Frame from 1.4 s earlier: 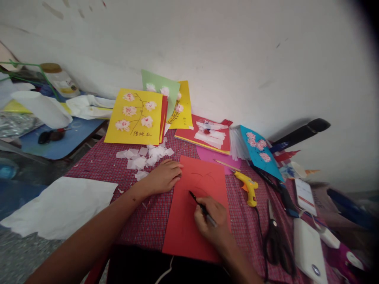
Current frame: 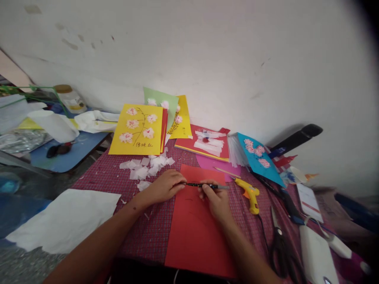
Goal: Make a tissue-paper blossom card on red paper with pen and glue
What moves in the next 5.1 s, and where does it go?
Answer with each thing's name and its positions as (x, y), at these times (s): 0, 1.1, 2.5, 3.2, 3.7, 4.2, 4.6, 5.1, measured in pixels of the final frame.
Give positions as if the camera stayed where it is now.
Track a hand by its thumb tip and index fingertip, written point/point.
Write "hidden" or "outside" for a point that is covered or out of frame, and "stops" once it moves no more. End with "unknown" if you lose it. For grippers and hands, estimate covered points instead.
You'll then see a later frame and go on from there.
black pen with gray end: (207, 186) (250, 172) (248, 186) (260, 176) (232, 181) (222, 182) (209, 182) (211, 188)
slim dark pen cap: (189, 184) hidden hidden (210, 189) (193, 179) (195, 183) (193, 186) (194, 190)
left hand: (185, 185)/(187, 185) (175, 181)/(178, 187) (205, 202)/(194, 209) (206, 194)/(198, 202) (189, 183)/(185, 187) (192, 188)/(187, 190) (193, 190)/(188, 192) (195, 194)/(188, 196)
right hand: (203, 184)/(201, 184) (246, 174)/(244, 178) (249, 176)/(235, 189) (256, 169)/(250, 182) (221, 179)/(220, 179) (212, 181)/(209, 183) (200, 183)/(198, 186) (201, 188)/(199, 194)

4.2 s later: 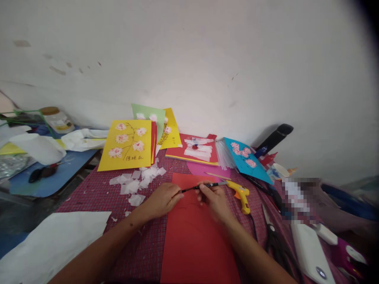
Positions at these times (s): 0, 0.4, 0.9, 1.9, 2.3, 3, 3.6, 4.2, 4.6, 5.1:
black pen with gray end: (210, 185) (199, 188) (202, 193) (208, 192) (206, 190) (207, 191) (209, 189) (228, 181) (220, 187) (221, 187)
left hand: (183, 195)/(179, 199) (185, 197)/(180, 201) (187, 202)/(181, 205) (189, 201)/(184, 202) (191, 201)/(188, 213) (187, 200)/(186, 201) (190, 198)/(186, 209) (182, 194)/(182, 195) (180, 197)/(181, 196) (178, 197)/(179, 197)
right hand: (201, 186)/(199, 188) (190, 189)/(189, 193) (191, 194)/(191, 201) (194, 190)/(196, 202) (192, 195)/(191, 203) (193, 192)/(190, 200) (192, 193)/(191, 201) (213, 178)/(212, 183) (210, 185)/(210, 187) (211, 185)/(209, 188)

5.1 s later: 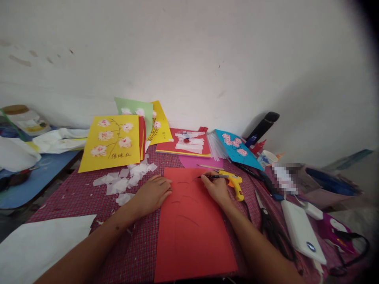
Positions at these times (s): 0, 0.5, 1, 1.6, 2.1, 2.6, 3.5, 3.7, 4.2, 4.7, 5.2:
black pen with gray end: (213, 177) (213, 176) (214, 178) (215, 178) (215, 178) (213, 180) (214, 177) (214, 178) (214, 178) (219, 178) (244, 184)
right hand: (204, 176)/(202, 179) (205, 175)/(203, 177) (207, 175)/(202, 175) (208, 176)/(203, 176) (208, 177)/(204, 178) (206, 178)/(202, 176) (207, 175)/(204, 177) (207, 175)/(203, 177) (207, 176)/(203, 177) (211, 173)/(207, 170) (225, 178)/(222, 173)

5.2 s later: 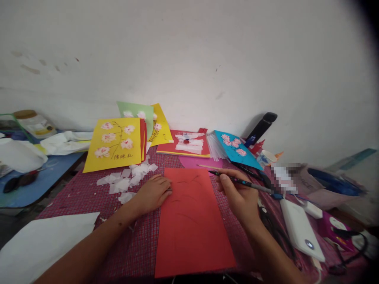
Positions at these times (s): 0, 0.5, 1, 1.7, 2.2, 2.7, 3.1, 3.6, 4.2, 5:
black pen with gray end: (240, 181) (206, 180) (201, 185) stops
right hand: (222, 176)/(219, 172) (198, 179)/(195, 180) (193, 185)/(191, 187) stops

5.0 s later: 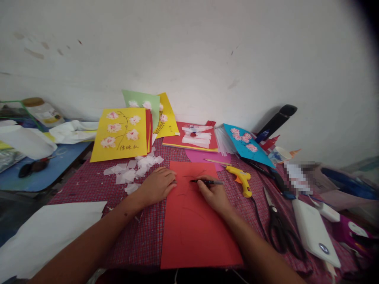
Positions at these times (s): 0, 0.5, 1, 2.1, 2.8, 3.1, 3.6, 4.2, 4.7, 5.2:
black pen with gray end: (207, 181) (207, 182) (208, 183) (212, 216) (204, 213) (202, 214) (203, 214) (204, 218) (232, 211) (236, 222)
right hand: (199, 181)/(195, 180) (200, 181)/(197, 181) (201, 183)/(197, 184) (203, 212)/(199, 210) (197, 211)/(191, 206) (195, 212)/(190, 208) (196, 212)/(191, 207) (197, 215)/(190, 211) (221, 205)/(218, 200) (225, 219)/(223, 214)

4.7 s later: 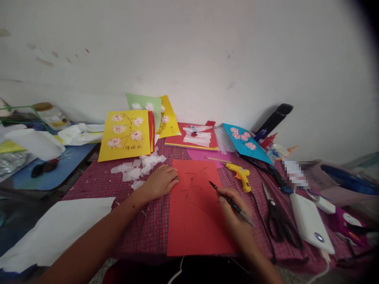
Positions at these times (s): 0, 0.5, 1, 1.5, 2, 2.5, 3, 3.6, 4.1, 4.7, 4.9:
black pen with gray end: (231, 203) (236, 213) (233, 212) (233, 211) (233, 210) (233, 209) (233, 210) (209, 228) (207, 227) stops
right hand: (221, 197)/(218, 193) (225, 210)/(223, 206) (221, 209)/(220, 205) (222, 208)/(220, 205) (222, 208)/(220, 205) (222, 207)/(219, 205) (221, 207)/(220, 205) (200, 224)/(195, 218) (198, 225)/(193, 222) (200, 221)/(195, 215) (198, 224)/(192, 218)

